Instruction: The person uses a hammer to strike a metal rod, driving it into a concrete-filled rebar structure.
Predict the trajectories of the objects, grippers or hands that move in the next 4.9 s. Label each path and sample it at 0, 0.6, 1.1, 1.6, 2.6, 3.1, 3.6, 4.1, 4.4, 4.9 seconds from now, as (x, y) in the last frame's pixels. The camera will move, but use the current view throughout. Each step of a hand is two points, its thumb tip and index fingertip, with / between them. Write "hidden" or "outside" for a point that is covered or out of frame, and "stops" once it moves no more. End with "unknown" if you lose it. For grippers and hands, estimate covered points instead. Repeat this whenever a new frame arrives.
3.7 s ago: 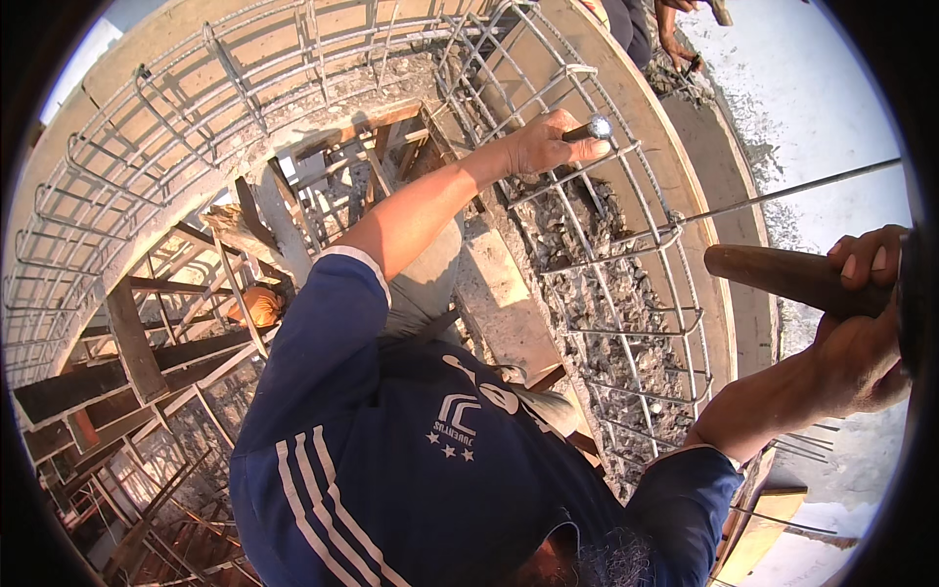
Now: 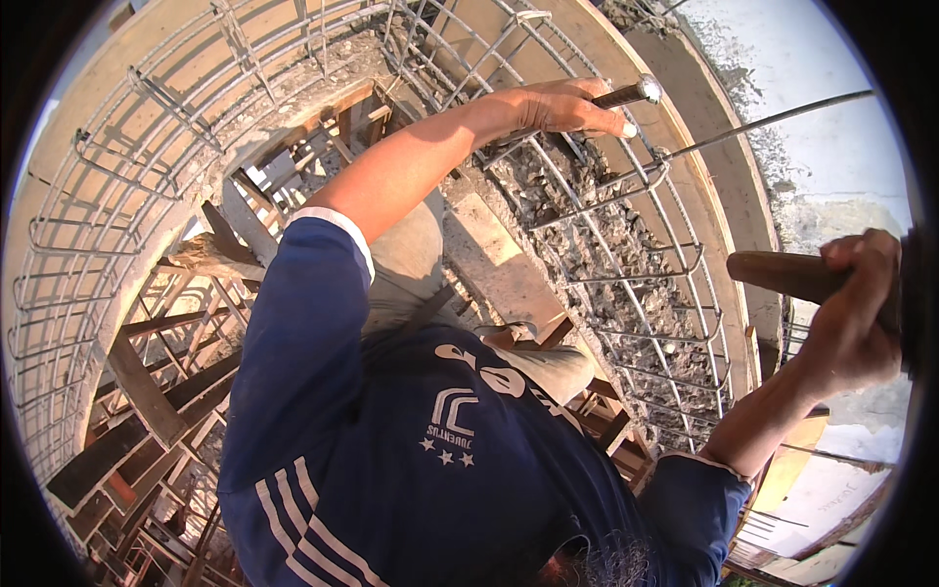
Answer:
wooden-handled sledgehammer: hidden (619, 306) (637, 298) (658, 290) (534, 368) (620, 511) (554, 529) (558, 487) (540, 402) (536, 394)
long steel chisel rod: (555, 120) (484, 114) (552, 127) (549, 171) (449, 44) (464, 47) (448, 63) (486, 66) (502, 68) (458, 67)
left hand: (627, 130)/(583, 128) (539, 96)/(506, 121) (622, 141)/(564, 131) (597, 163)/(557, 175) outside/(448, 30) (496, 13)/(464, 43) (481, 23)/(445, 50) (520, 31)/(491, 67) (529, 38)/(499, 73) (475, 35)/(461, 75)

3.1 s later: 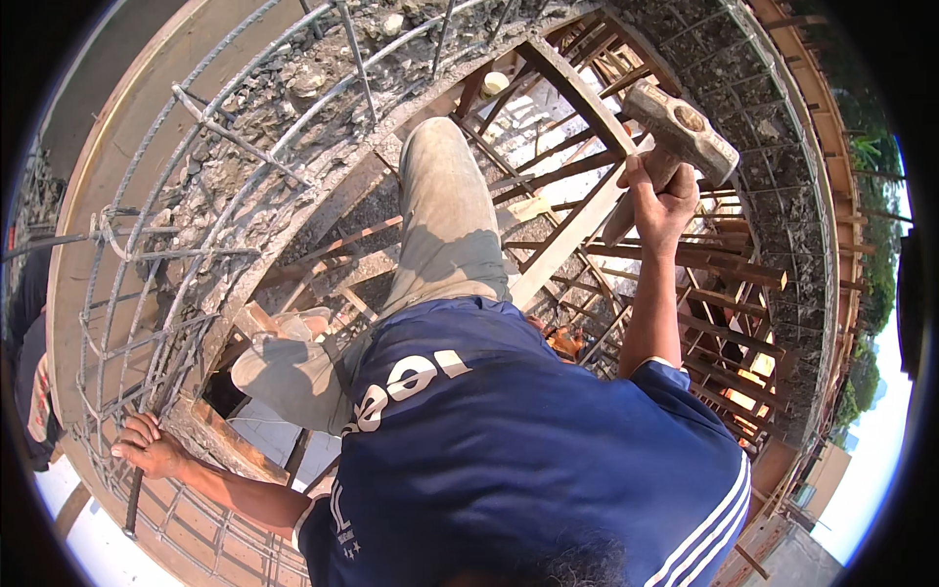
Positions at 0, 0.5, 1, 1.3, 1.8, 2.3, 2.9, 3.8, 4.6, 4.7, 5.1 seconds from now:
wooden-handled sledgehammer: (660, 161) (661, 192) (604, 171) (478, 194) (463, 206) (312, 199) (162, 333) (103, 327) (220, 305) (210, 258) (566, 513)
long steel chisel rod: (144, 445) (160, 452) (148, 446) (141, 438) (161, 460) (172, 364) (172, 370) (187, 346) (184, 349) (202, 343) (175, 349)
left hand: (113, 446)/(141, 446) (126, 455)/(155, 459) (113, 440)/(144, 438) (113, 440)/(144, 429) (139, 469)/(162, 447) (153, 334)/(172, 351) (140, 347)/(168, 359) (154, 335)/(175, 338) (163, 326)/(181, 335) (168, 329)/(188, 336) (139, 342)/(163, 336)
right hand: (631, 159)/(637, 163) (661, 174)/(659, 181) (582, 178)/(586, 186) (492, 222)/(490, 215) (485, 226)/(481, 215) (340, 254)/(341, 229) (229, 352)/(210, 325) (196, 343)/(177, 317) (261, 313)/(236, 296) (266, 285)/(256, 265) outside/(438, 456)

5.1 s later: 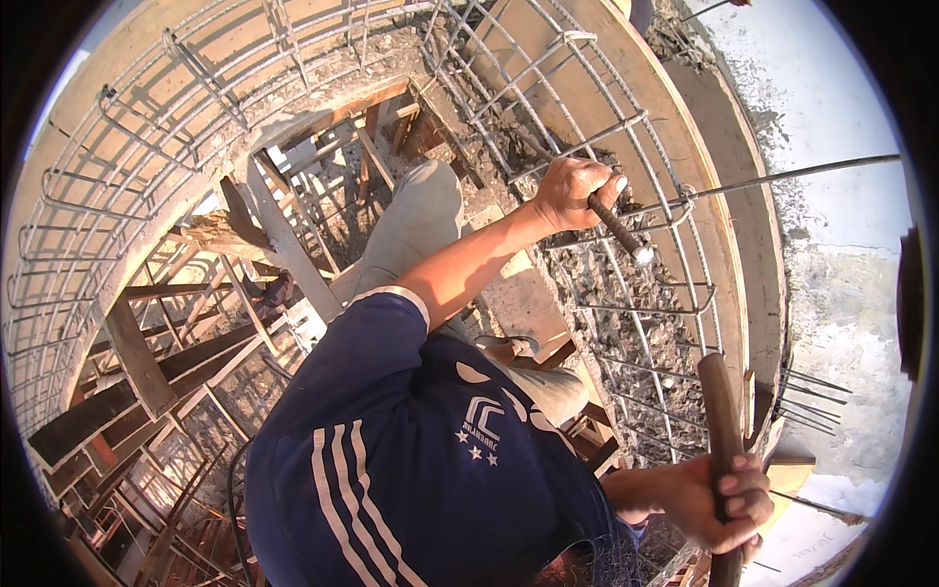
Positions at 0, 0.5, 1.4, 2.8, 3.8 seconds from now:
wooden-handled sledgehammer: (728, 506) (799, 540) (585, 344) (760, 480) (569, 352)
long steel chisel rod: (582, 194) (569, 183) (555, 187) (612, 204) (489, 237)
left hand: (620, 180)/(596, 190) (609, 167)/(587, 178) (590, 212)/(570, 199) (657, 220)/(633, 204) (477, 305)/(482, 297)
right hand: (750, 494)/(735, 488) outside/(784, 576) (565, 375)/(577, 367) (781, 518)/(773, 511) (548, 381)/(554, 380)

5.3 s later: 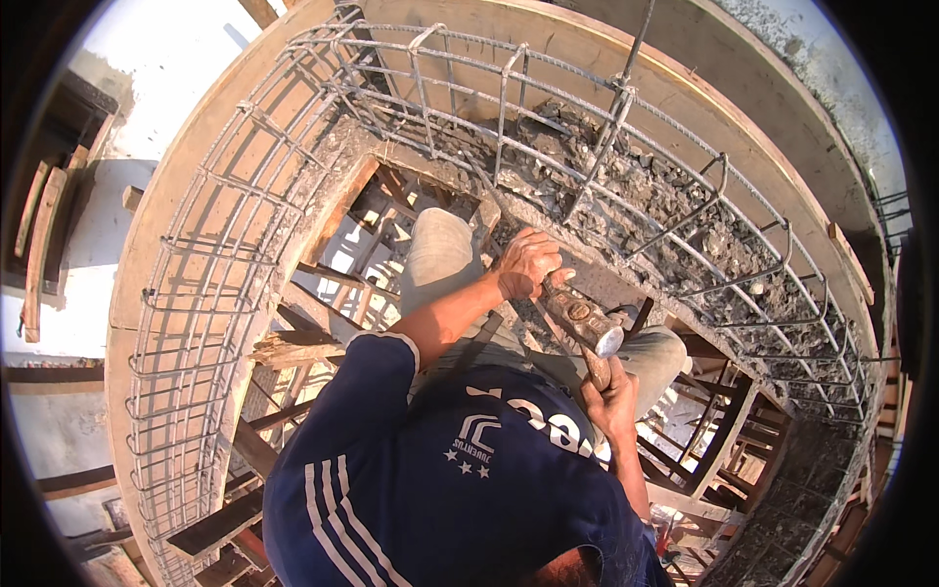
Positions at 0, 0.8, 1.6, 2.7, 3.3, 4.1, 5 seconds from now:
wooden-handled sledgehammer: (593, 354) (649, 386) (632, 385) (634, 399) (587, 384) (597, 362) (596, 353)
long steel chisel rod: (521, 239) (511, 237) (530, 251) (514, 249) (527, 224) (500, 215) (509, 224)
left hand: (566, 276)/(544, 272) (551, 276)/(536, 271) (556, 292)/(550, 278) (541, 298)/(536, 286) (573, 251)/(538, 235) (542, 237)/(511, 227) (542, 242)/(513, 231)
right hand: (587, 379)/(596, 373) (618, 418)/(626, 417) (612, 424)/(619, 422) (604, 412)/(608, 409) (586, 425)/(590, 406) (593, 404)/(593, 391) (595, 399)/(591, 387)

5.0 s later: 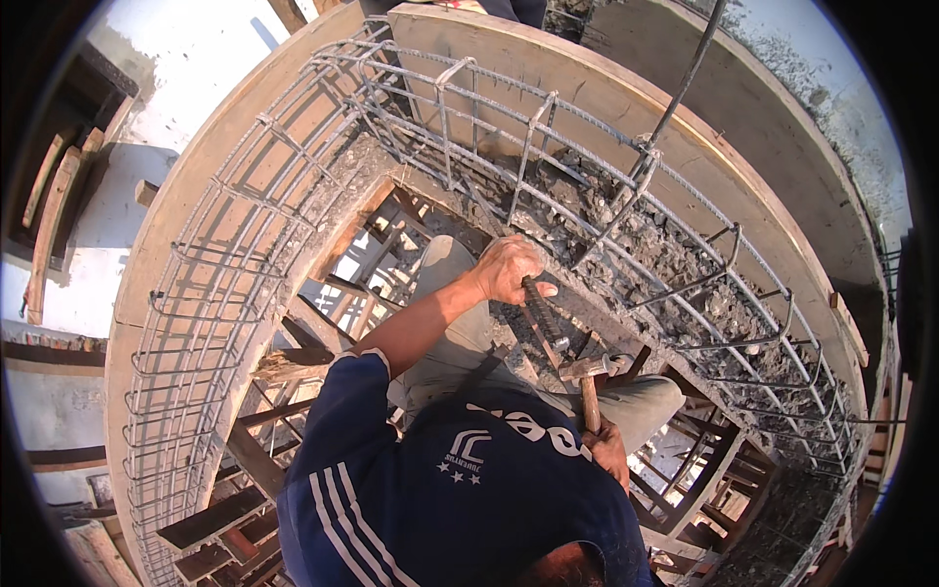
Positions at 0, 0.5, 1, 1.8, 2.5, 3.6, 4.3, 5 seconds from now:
wooden-handled sledgehammer: (590, 396) (590, 396) (604, 376) (627, 287) (616, 389) (603, 389) (598, 392) (594, 391)
long steel chisel rod: (516, 269) (528, 274) (513, 223) (520, 188) (522, 257) (349, 208) (353, 222) (346, 207)
left hand: (547, 289)/(521, 275) (552, 299)/(543, 286) (557, 234)/(520, 229) (543, 175)/(527, 188) (559, 261)/(529, 262) (301, 221)/(321, 219) (301, 239)/(320, 238) (295, 202)/(311, 211)
right hand: (584, 440)/(582, 427) (582, 437)/(581, 426) (593, 422)/(593, 407) (612, 326)/(619, 324) (614, 434)/(617, 430) (604, 430)/(606, 421) (598, 431)/(599, 425) (595, 431)/(596, 428)

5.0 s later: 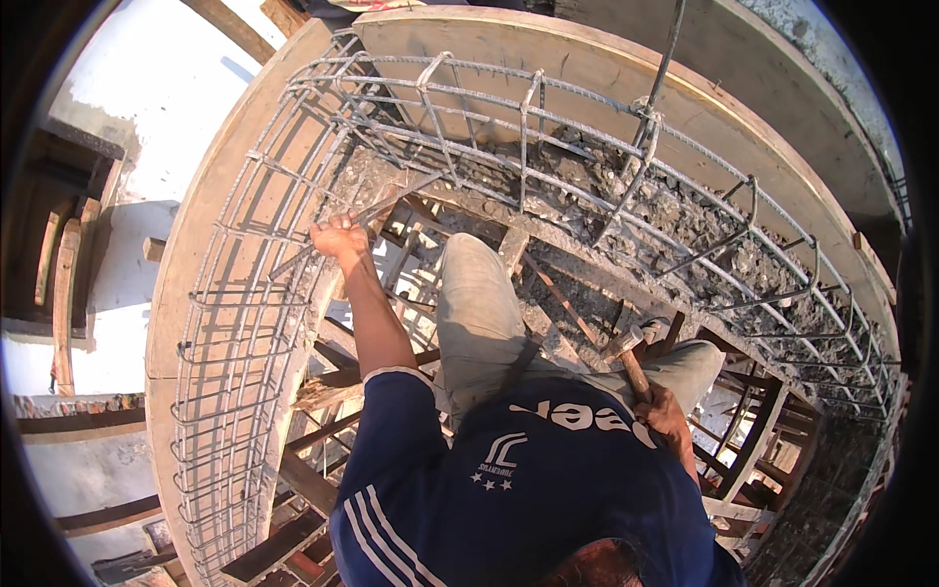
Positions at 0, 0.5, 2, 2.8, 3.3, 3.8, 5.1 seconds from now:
long steel chisel rod: (357, 222) (358, 221) (409, 269) (419, 251) (412, 272) (406, 270) (388, 268)
left hand: (304, 225)/(322, 231) (306, 228)/(325, 228) (358, 311)/(370, 303) (379, 278)/(385, 271) (360, 302)/(369, 295) (334, 276)/(349, 276) (347, 305)/(356, 292)

